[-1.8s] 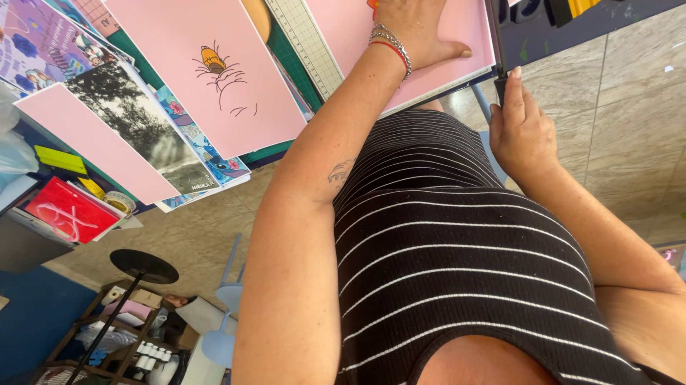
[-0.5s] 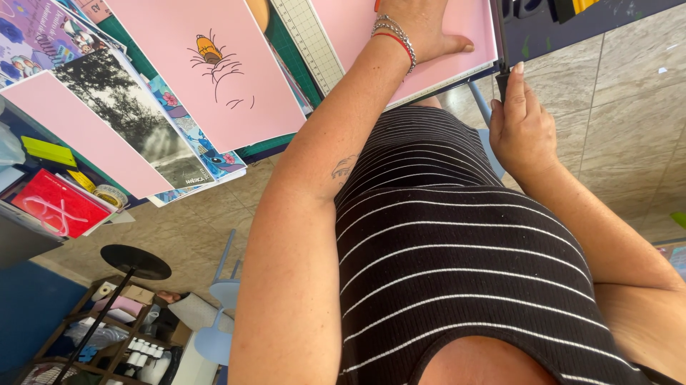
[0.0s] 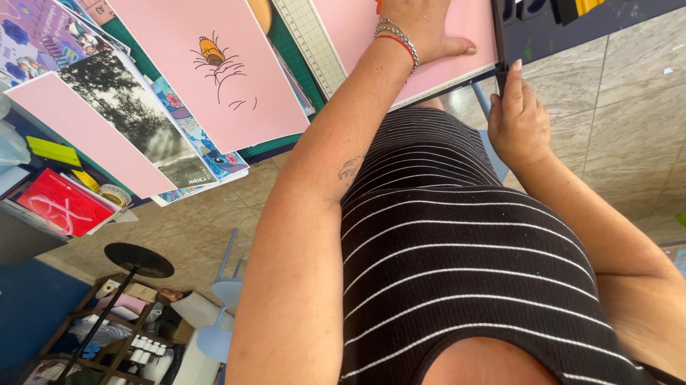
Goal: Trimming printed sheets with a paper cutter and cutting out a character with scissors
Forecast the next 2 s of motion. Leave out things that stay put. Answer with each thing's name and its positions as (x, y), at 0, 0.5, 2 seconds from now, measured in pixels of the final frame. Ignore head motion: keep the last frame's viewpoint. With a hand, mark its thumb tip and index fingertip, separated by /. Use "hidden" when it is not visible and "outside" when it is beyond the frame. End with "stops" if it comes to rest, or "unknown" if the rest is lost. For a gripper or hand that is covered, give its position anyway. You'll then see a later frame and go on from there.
paper cutter blade arm with black handle: (499, 37) (499, 29) (511, 26)
right hand: (494, 97)/(518, 66) (499, 105)/(526, 70) (523, 139)/(543, 83)

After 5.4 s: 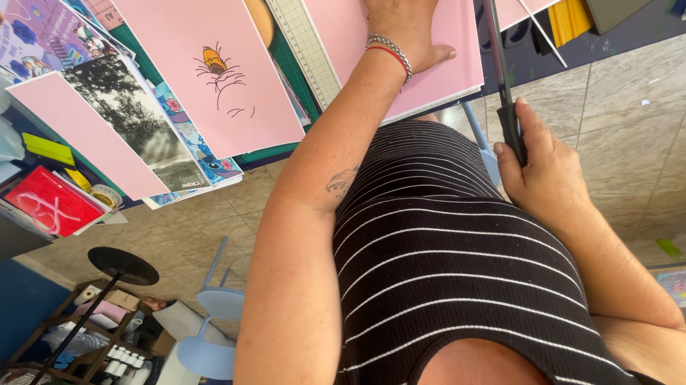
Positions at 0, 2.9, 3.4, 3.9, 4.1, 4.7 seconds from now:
pink sheet with Lisa Simpson print: (364, 24) hidden hidden (375, 32) (374, 32) (375, 13)
paper cutter blade arm with black handle: (499, 59) (490, 53) (490, 56) (489, 57) (488, 56) (488, 42)
right hand: (502, 151)/(522, 103) (485, 121)/(505, 89) (484, 121)/(505, 88) (480, 115)/(503, 84) (482, 116)/(503, 85) (487, 122)/(509, 85)

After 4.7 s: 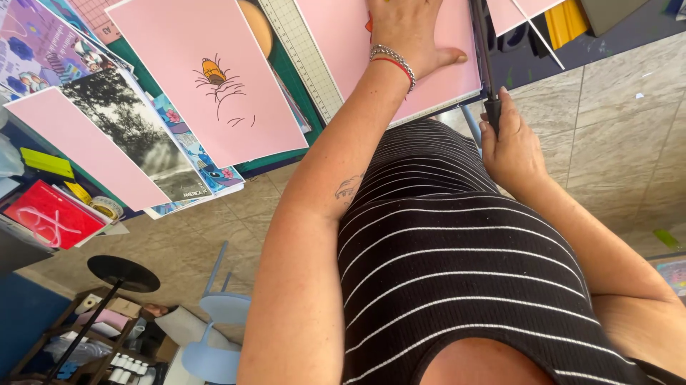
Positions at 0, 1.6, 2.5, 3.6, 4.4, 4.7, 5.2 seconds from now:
pink sheet with Lisa Simpson print: (370, 21) (365, 36) (343, 49) (340, 48) (283, 62) (196, 66) (76, 121)
paper cutter blade arm with black handle: (483, 48) (473, 60) (496, 60) stops
large dark-handled scissors: (517, 37) (517, 37) (517, 37) (517, 37) (506, 65) (530, 132) (502, 271)
left hand: (466, 60)/(431, 6) (451, 76)/(430, 3) (342, 125)/(293, 101) (341, 120)/(299, 101) (274, 151)/(260, 136) (231, 198)/(203, 171) (194, 254)/(151, 236)
right hand: (484, 126)/(505, 89) (484, 128)/(500, 92) (503, 62)/(527, 51) (473, 100)/(484, 74) (520, 105)/(535, 73) (535, 182)/(537, 142) (515, 335)/(475, 253)

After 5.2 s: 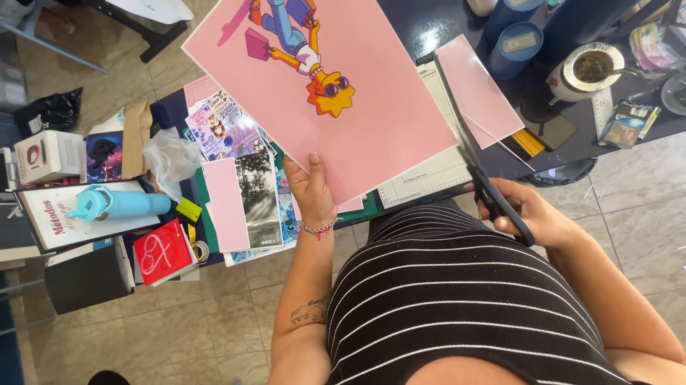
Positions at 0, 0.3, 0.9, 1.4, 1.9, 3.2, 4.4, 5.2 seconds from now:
pink sheet with Lisa Simpson print: (318, 71) (318, 75) (309, 77) (337, 84) (337, 81) (315, 74) (309, 76) (311, 80)
large dark-handled scissors: (479, 176) (480, 176) (481, 172) (535, 110) (549, 99) (483, 161) (477, 156) (475, 151)
left hand: (313, 156)/(299, 142) (313, 159)/(297, 142) (310, 160)/(291, 144) (325, 158)/(315, 144) (324, 158)/(317, 144) (314, 154)/(294, 138) stops
right hand: (498, 223)/(468, 189) (496, 222)/(473, 188) (495, 217)/(474, 185) (479, 168)/(491, 133) (478, 151)/(501, 124) (497, 207)/(473, 172) (491, 202)/(467, 166) (486, 201)/(471, 162)

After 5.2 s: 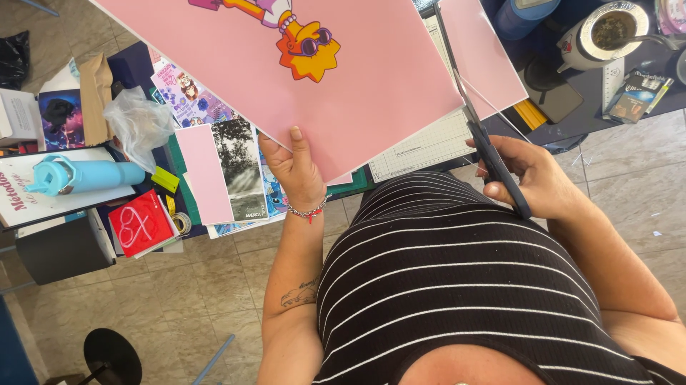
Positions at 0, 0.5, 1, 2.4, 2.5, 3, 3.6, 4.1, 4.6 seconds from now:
pink sheet with Lisa Simpson print: (292, 41) (292, 41) (294, 43) (317, 45) stops
large dark-handled scissors: (479, 133) (478, 132) (478, 133) (495, 130) stops
left hand: (295, 130)/(268, 112) (294, 129)/(266, 112) (294, 130)/(266, 113) (316, 141)/(290, 122) stops
right hand: (487, 190)/(472, 143) (483, 188)/(474, 146) (481, 187)/(474, 149) (488, 179)/(484, 151) (488, 180)/(484, 150) (484, 178)/(486, 159) (486, 177)/(488, 165) (484, 177)/(481, 148) (482, 175)/(482, 157)

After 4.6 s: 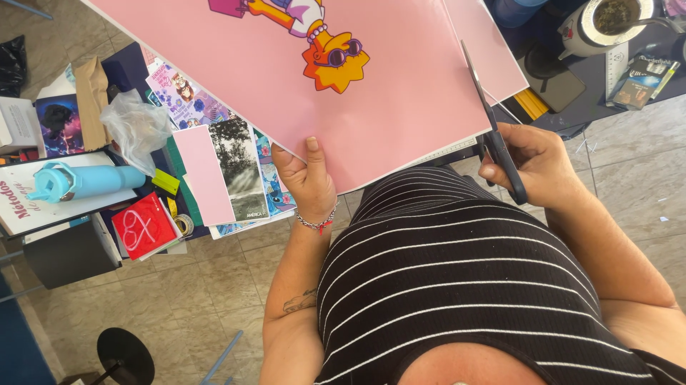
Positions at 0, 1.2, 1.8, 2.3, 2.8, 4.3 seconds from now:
right hand: (481, 171)/(480, 152) (487, 171)/(480, 134) (479, 169)/(480, 150) (478, 167)/(478, 151) (490, 171)/(474, 129) (482, 172)/(478, 153)

